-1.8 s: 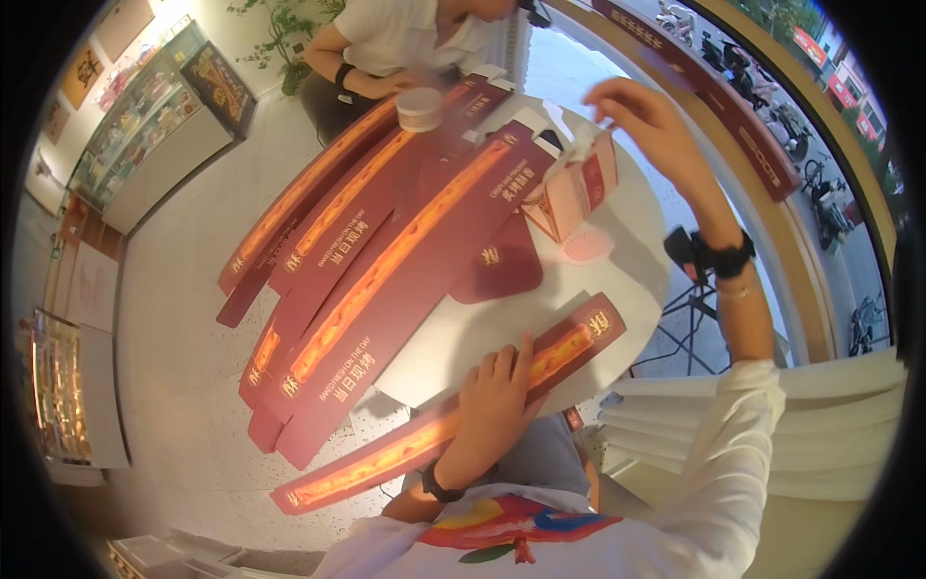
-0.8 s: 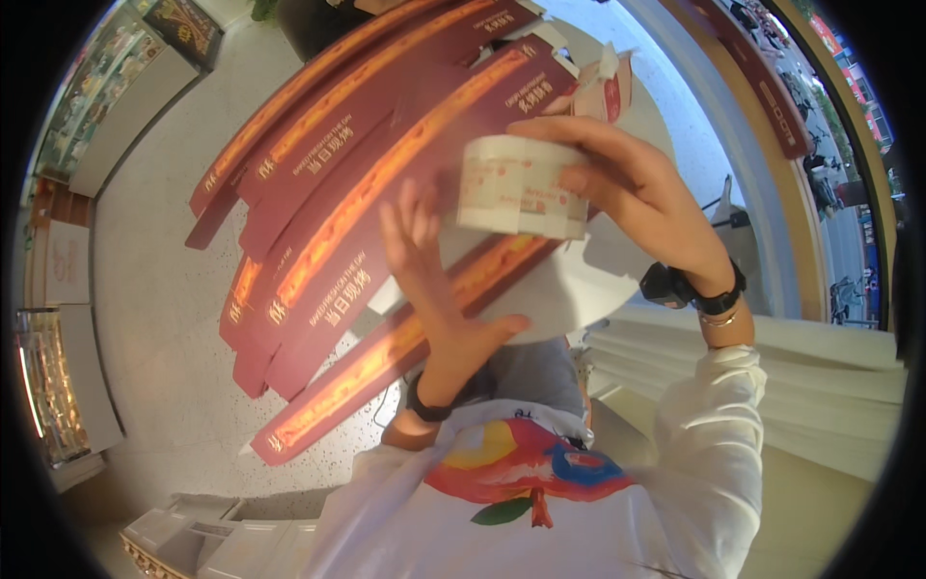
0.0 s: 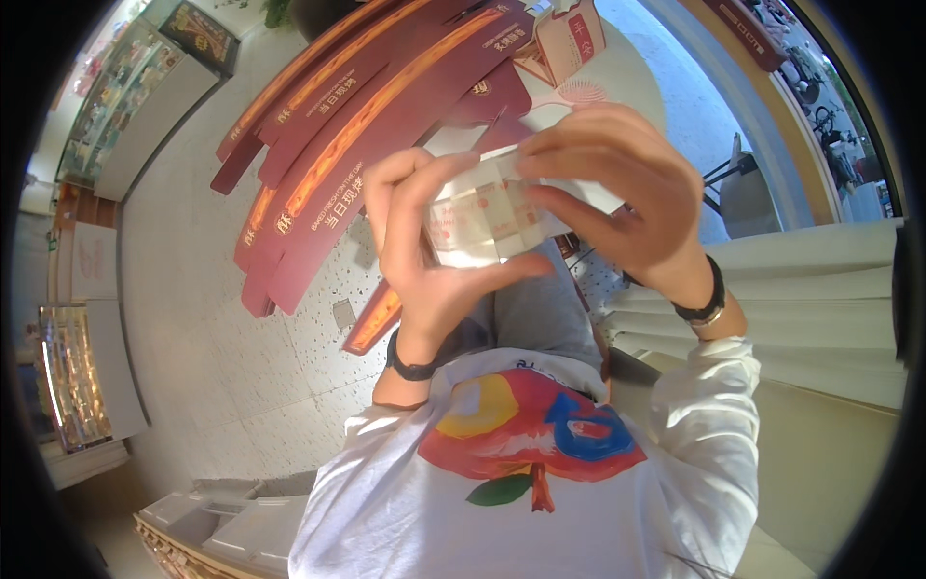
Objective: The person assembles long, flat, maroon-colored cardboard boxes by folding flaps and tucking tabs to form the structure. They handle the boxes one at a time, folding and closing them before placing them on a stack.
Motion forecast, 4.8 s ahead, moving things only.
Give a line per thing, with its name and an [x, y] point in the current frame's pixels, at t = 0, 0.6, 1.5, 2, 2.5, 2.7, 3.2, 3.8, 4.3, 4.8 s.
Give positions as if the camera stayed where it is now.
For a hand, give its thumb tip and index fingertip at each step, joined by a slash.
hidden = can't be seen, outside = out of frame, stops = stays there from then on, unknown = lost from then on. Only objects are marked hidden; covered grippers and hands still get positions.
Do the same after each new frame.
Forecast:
roll of clear sticker tape: [485, 211] [486, 204] [470, 242] [470, 252] [474, 254] [483, 259] [485, 248] [596, 146] [647, 81] hidden
small clear sticker: hidden hidden hidden hidden hidden [526, 244] [520, 236] [668, 85] [722, 149] [699, 165]
left hand: [551, 256]/[464, 158] [542, 238]/[470, 155] [547, 316]/[434, 183] [543, 325]/[441, 194] [548, 312]/[456, 195] [541, 284]/[481, 204] [528, 285]/[479, 202] [611, 167]/[601, 113] [645, 96]/[648, 65] [492, 18]/outside
right hand: [546, 190]/[531, 158] [533, 169]/[524, 150] [537, 292]/[524, 243] [546, 289]/[530, 252] [545, 274]/[543, 255] [552, 277]/[549, 263] [541, 254]/[533, 237] [680, 85]/[663, 85] [732, 149]/[726, 150] [710, 164]/[705, 166]

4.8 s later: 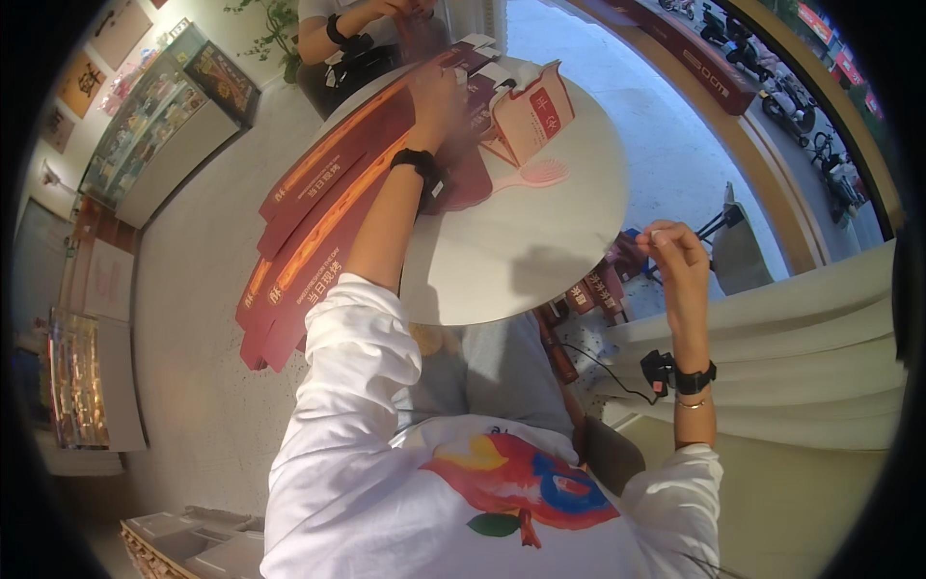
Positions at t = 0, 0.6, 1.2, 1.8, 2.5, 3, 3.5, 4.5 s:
long maroon cardboard box: [341, 371] [341, 371] [345, 363] [359, 366] [299, 363] [275, 380] [382, 339] [375, 365]
small clear sticker: [647, 239] hidden hidden hidden hidden hidden [374, 421] [365, 404]
left hand: [464, 100]/[452, 75] [385, 424]/[389, 420] [396, 384]/[387, 383] [402, 394]/[409, 365] [306, 385]/[286, 372] [305, 447]/[244, 382] [389, 385]/[327, 353] [387, 399]/[308, 379]
right hand: [659, 236]/[654, 239] [488, 258]/[489, 261] [492, 254]/[503, 246] [488, 235]/[499, 221] [488, 255]/[497, 250] [347, 428]/[356, 415] [408, 445]/[400, 447] [398, 437]/[395, 445]

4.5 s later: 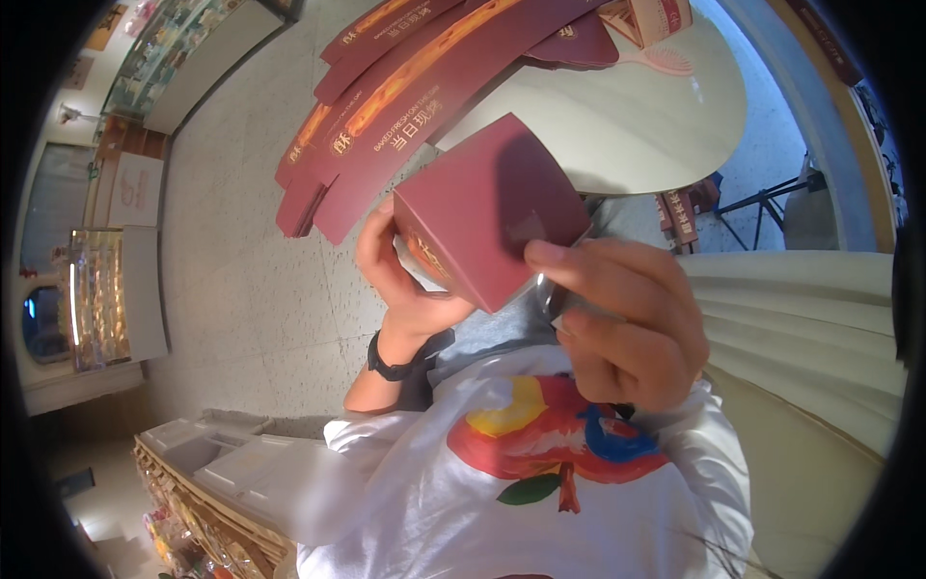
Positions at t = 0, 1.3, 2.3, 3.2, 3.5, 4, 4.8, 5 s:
long maroon cardboard box: [488, 211] [497, 144] [649, 43] [687, 132] [660, 135] [617, 139] [584, 121] [589, 123]
left hand: [506, 258]/[404, 205] [532, 221]/[466, 133] [631, 131]/[577, 22] [464, 228]/[430, 165] [511, 219]/[490, 141] [470, 220]/[455, 171] [408, 236]/[402, 216] [365, 159]/[351, 132]
right hand: [563, 300]/[582, 307] [527, 236]/[515, 214] [632, 125]/[639, 55] [776, 109]/[768, 107] [754, 104]/[765, 125] [745, 104]/[760, 110] [507, 225]/[452, 178] [565, 172]/[542, 109]

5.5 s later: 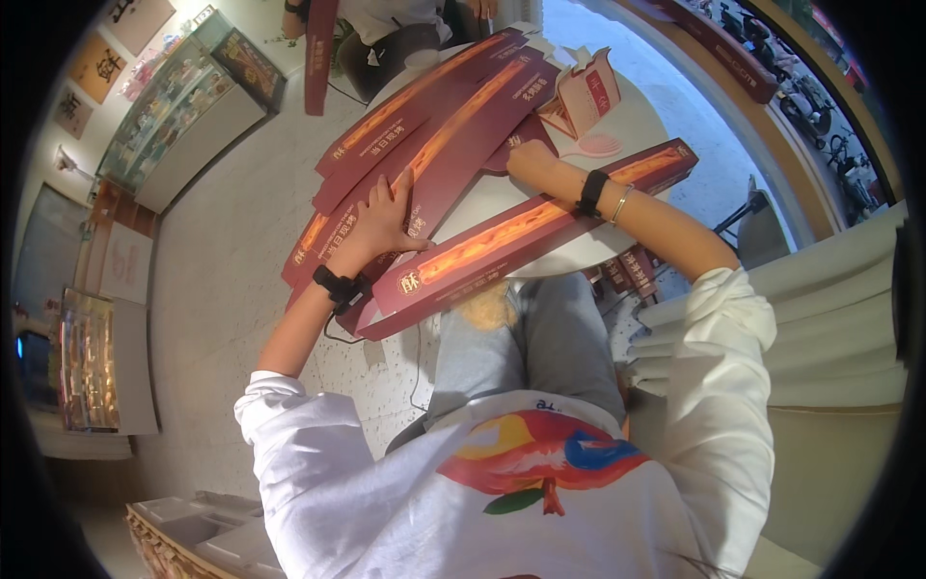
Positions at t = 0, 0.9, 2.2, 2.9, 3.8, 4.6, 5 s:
maroon cardboard sleeve with rounded top: [521, 143] [584, 173] [591, 383] [589, 413] [585, 419] [503, 415] [508, 392]
left hand: [421, 247]/[403, 166] [416, 257]/[371, 173] [566, 412]/[519, 347] [575, 469]/[560, 357] unknown
right hand: [521, 169]/[521, 166] [660, 110]/[650, 93] [618, 411]/[653, 362] [568, 468]/[580, 381] [560, 470]/[587, 383] [514, 485]/[508, 441] [527, 459]/[523, 428]

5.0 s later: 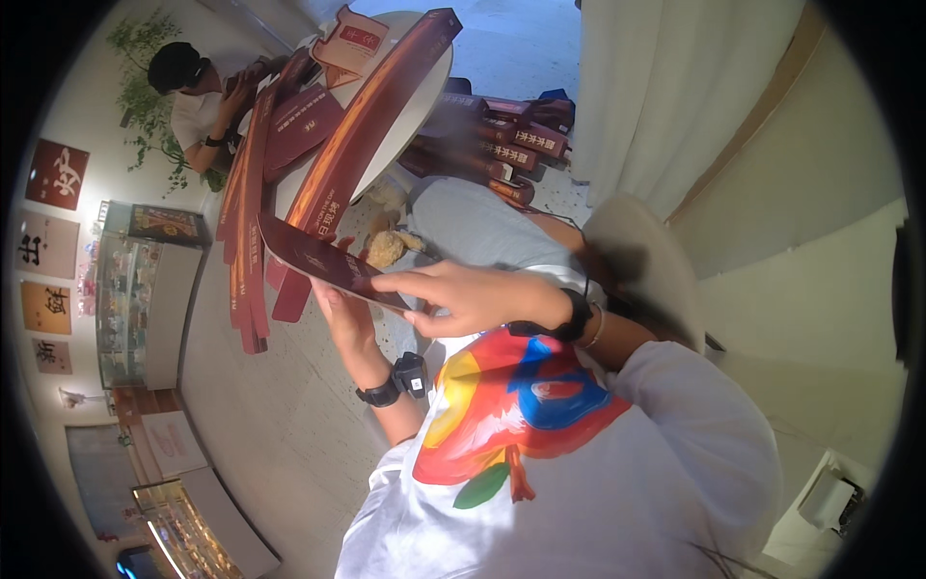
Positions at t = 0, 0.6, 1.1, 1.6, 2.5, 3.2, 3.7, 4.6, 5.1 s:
maroon cardboard sleeve with rounded top: [330, 262] [382, 218] [369, 182] [354, 210] [283, 255] [333, 246] [340, 258] [330, 248] [324, 261]
left hand: [328, 282]/[311, 237] [378, 264]/[313, 226] [381, 282]/[297, 240] [386, 335]/[315, 280] [319, 339]/[319, 343] [353, 338]/[341, 319] [332, 323]/[337, 310] [355, 310]/[321, 301] [341, 304]/[315, 297]
right hand: [410, 323]/[372, 289] [429, 258]/[410, 233] [418, 203]/[412, 174] [406, 208]/[398, 159] [393, 284]/[385, 192] [402, 269]/[396, 212] [406, 229]/[407, 228] [398, 256]/[386, 237] [381, 269]/[366, 246]

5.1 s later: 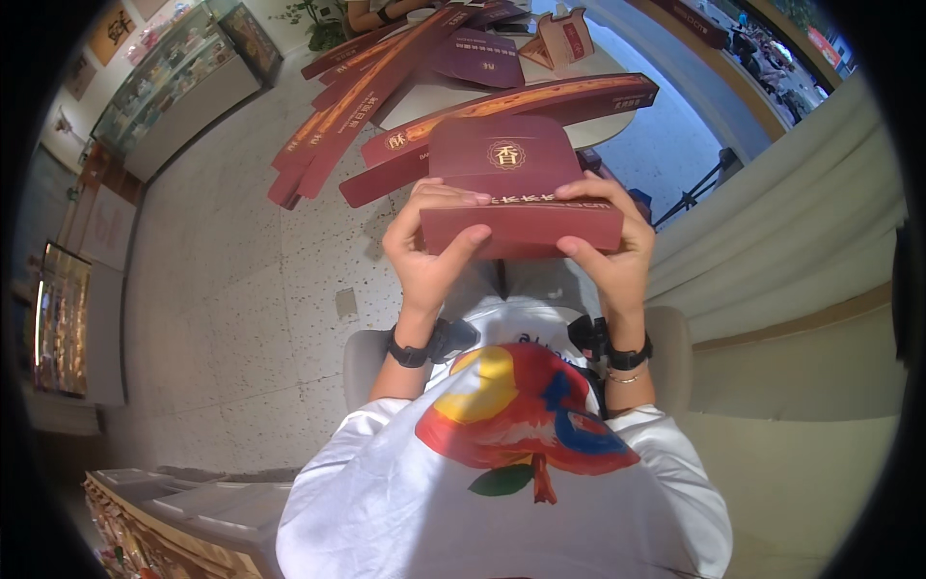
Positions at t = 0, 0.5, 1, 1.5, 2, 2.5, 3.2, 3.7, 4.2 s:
maroon cardboard sleeve with rounded top: [514, 185] [505, 182] [526, 235] [570, 229] [545, 252] [521, 230] [502, 204] [442, 152] [528, 165]
left hand: [493, 231]/[471, 205] [473, 209]/[462, 195] [550, 278]/[510, 170] [526, 341]/[549, 232] [483, 355]/[549, 219] [509, 277]/[510, 211] [513, 250]/[478, 181] [440, 214]/[444, 177] [500, 220]/[488, 171]
right hand: [555, 233]/[563, 208] [543, 202]/[562, 184] [511, 211]/[531, 209] [465, 277]/[470, 201] [460, 327]/[555, 177] [511, 267]/[528, 183] [534, 229]/[533, 203] [463, 213]/[477, 195] [534, 171]/[536, 128]

